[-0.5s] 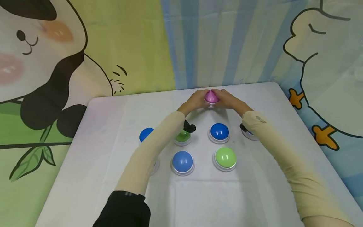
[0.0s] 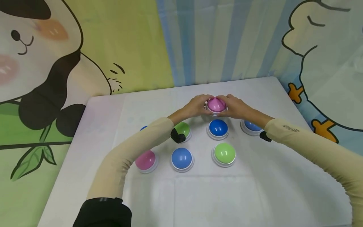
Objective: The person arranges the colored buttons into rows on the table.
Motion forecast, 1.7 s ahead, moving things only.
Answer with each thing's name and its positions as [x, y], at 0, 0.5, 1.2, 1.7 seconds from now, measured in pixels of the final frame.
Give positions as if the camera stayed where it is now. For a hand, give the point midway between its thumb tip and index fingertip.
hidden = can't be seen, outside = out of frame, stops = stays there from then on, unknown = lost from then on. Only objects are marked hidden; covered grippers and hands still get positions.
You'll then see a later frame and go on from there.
pink dome button: [216, 105] [227, 110] [258, 130] [268, 146]
left hand: [214, 106] [224, 111] [253, 132] [266, 146]
right hand: [216, 107] [227, 113] [257, 133] [268, 148]

